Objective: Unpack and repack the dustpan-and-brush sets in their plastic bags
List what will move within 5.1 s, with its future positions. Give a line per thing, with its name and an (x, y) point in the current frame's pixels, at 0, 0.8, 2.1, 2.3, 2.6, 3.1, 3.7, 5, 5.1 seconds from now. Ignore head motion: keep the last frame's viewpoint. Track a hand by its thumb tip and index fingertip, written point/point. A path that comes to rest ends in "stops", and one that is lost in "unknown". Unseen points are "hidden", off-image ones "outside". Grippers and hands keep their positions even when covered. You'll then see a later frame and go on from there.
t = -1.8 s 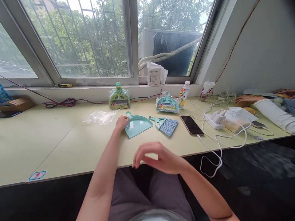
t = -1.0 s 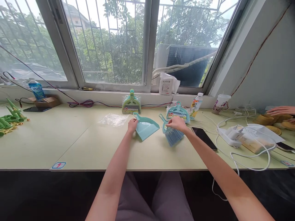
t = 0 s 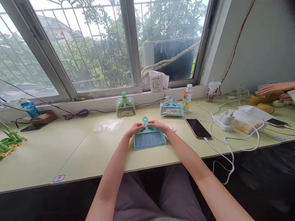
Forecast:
teal dustpan: (150, 136) (147, 131) (138, 123) (139, 123) (139, 123) (144, 123) (140, 117) (144, 117) (144, 117)
teal hand brush: (149, 136) (147, 131) (139, 124) (139, 124) (139, 124) (144, 124) (141, 118) (144, 117) (145, 117)
colorful label card: (172, 130) (172, 130) (161, 134) (150, 132) (147, 135) (145, 128) (143, 121) (146, 120) (146, 119)
left hand: (147, 126)/(145, 129) (144, 125)/(144, 128) (133, 121)/(132, 122) (133, 121)/(131, 122) (134, 121)/(132, 121) (141, 120)/(141, 124) (139, 120)/(136, 118) (141, 118)/(137, 118) (134, 115)/(134, 116)
right hand: (145, 125)/(145, 126) (147, 120)/(147, 121) (156, 128)/(157, 126) (155, 128)/(155, 125) (150, 128)/(150, 127) (150, 123)/(150, 122) (153, 114)/(158, 112) (147, 120)/(149, 119) (147, 120)/(149, 119)

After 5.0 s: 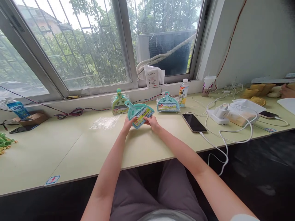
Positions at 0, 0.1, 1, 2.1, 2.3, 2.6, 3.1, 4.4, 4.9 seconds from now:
teal dustpan: (140, 114) (140, 114) (140, 116) (136, 123) (140, 121) (141, 118) (139, 113) (141, 111) (142, 112)
teal hand brush: (140, 114) (141, 114) (140, 116) (137, 123) (140, 121) (141, 118) (140, 114) (142, 112) (143, 112)
colorful label card: (142, 117) (142, 116) (142, 118) (141, 124) (144, 122) (144, 120) (143, 114) stops
clear plastic bag: (104, 123) (104, 123) (117, 121) (114, 121) (115, 119) (118, 115) (129, 103) (137, 105) (137, 106)
left hand: (137, 115)/(134, 115) (130, 113)/(129, 114) (118, 122)/(123, 124) (117, 123)/(118, 117) (118, 123)/(120, 116) (121, 120)/(124, 113) (124, 113)/(116, 108) (140, 118)/(127, 110) (138, 119)/(139, 115)
right hand: (143, 117)/(145, 116) (144, 117)/(145, 116) (144, 118)/(145, 116) (142, 123)/(143, 121) (145, 121)/(145, 119) (145, 120)/(146, 117) (143, 116)/(145, 115) stops

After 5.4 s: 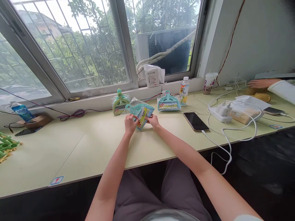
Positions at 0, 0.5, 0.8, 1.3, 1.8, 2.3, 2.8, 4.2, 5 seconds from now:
teal dustpan: (142, 114) (142, 114) (140, 114) (139, 114) (142, 110) (143, 108) (146, 109) (142, 107) (144, 108)
teal hand brush: (142, 114) (143, 115) (141, 115) (139, 115) (143, 111) (143, 109) (146, 110) (143, 108) (144, 109)
colorful label card: (144, 117) (144, 117) (143, 117) (142, 118) (147, 113) (145, 112) (149, 113) (146, 112) (146, 112)
clear plastic bag: (136, 109) (137, 109) (135, 110) (135, 111) (140, 107) (141, 106) (145, 109) stops
left hand: (137, 119)/(137, 119) (137, 120)/(139, 120) (137, 120)/(140, 117) (140, 119)/(142, 110) (142, 121)/(148, 114) (134, 112)/(127, 109) (144, 117)/(145, 115) (141, 114)/(140, 111) (142, 116)/(140, 112)
right hand: (144, 117)/(146, 116) (144, 118)/(146, 116) (142, 119)/(144, 117) (141, 119)/(143, 117) (146, 113)/(148, 113) (146, 112)/(149, 111) (149, 113)/(152, 113) (147, 112)/(149, 110) (147, 112)/(149, 111)

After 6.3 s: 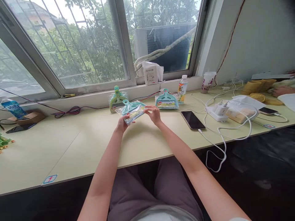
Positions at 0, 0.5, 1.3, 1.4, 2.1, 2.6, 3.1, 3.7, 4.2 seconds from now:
teal dustpan: (132, 110) (138, 112) (143, 107) (143, 107) (146, 108) (166, 103) (165, 105) (166, 102) (167, 99)
teal hand brush: (133, 111) (138, 113) (143, 107) (143, 108) (146, 108) (166, 104) (165, 105) (166, 103) (167, 100)
colorful label card: (135, 114) (140, 116) (144, 112) (144, 113) (147, 113) (166, 108) (166, 111) (165, 108) (166, 104)
clear plastic bag: (132, 111) (138, 113) (143, 107) (143, 108) (146, 108) (166, 103) (165, 105) (166, 102) (167, 99)
left hand: (129, 116)/(130, 114) (135, 119)/(137, 116) (141, 126)/(137, 111) (140, 123)/(138, 114) (133, 118)/(128, 111) (136, 121)/(136, 117) (137, 122)/(139, 121) stops
right hand: (144, 112)/(143, 111) (147, 112)/(148, 108) (151, 111)/(154, 109) (151, 111)/(155, 109) (154, 110)/(159, 109) (176, 108)/(178, 105) (162, 112)/(164, 113) (165, 111)/(166, 110) (167, 111)/(167, 107)

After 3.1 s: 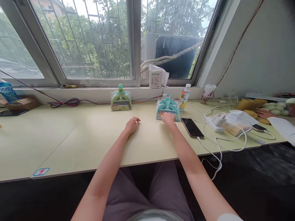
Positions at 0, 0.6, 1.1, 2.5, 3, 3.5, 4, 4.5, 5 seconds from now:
colorful label card: (168, 115) (167, 112) (169, 109) (169, 113) stops
green dustpan: (121, 100) (121, 100) (121, 100) (121, 100) (121, 100) (121, 100) (121, 100) (126, 117) (135, 117)
green hand brush: (121, 101) (121, 101) (121, 101) (121, 101) (121, 101) (121, 101) (121, 101) (126, 117) (135, 117)
colorful label card: (121, 107) (121, 107) (121, 107) (121, 107) (121, 107) (121, 107) (121, 107) (126, 120) (134, 119)
clear plastic bag: (121, 100) (121, 100) (121, 100) (121, 100) (121, 100) (121, 100) (121, 100) (126, 117) (135, 117)
left hand: (139, 122)/(141, 122) (140, 123)/(142, 123) (140, 123)/(142, 123) (138, 122)/(139, 122) (139, 120)/(139, 120) (127, 116)/(123, 111) (125, 114)/(125, 112) (128, 129)/(130, 126) unknown
right hand: (164, 116)/(165, 117) (167, 115)/(168, 114) (169, 116)/(169, 112) (192, 120)/(190, 117) (140, 124)/(139, 122) (137, 123)/(136, 122) (137, 123)/(136, 123) (138, 121)/(138, 118) (144, 118)/(143, 116)

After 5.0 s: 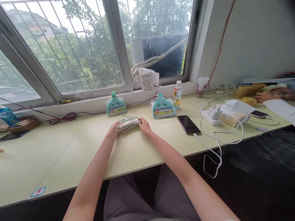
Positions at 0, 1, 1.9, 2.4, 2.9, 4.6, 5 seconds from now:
green dustpan: (128, 123) (126, 119) (126, 116) (128, 116) (131, 121) (136, 121) (131, 121)
green hand brush: (128, 123) (126, 118) (126, 116) (128, 116) (132, 121) (136, 122) (127, 122)
colorful label card: (129, 126) (128, 121) (129, 119) (130, 119) (135, 123) (139, 123) (135, 122)
clear plastic bag: (128, 123) (126, 119) (126, 116) (128, 116) (129, 120) (96, 131) (93, 134)
right hand: (139, 123)/(138, 121) (132, 125)/(132, 126) (138, 119)/(138, 116) (137, 119)/(137, 117) (137, 121)/(141, 118) (142, 121)/(144, 116) (139, 119)/(138, 120)

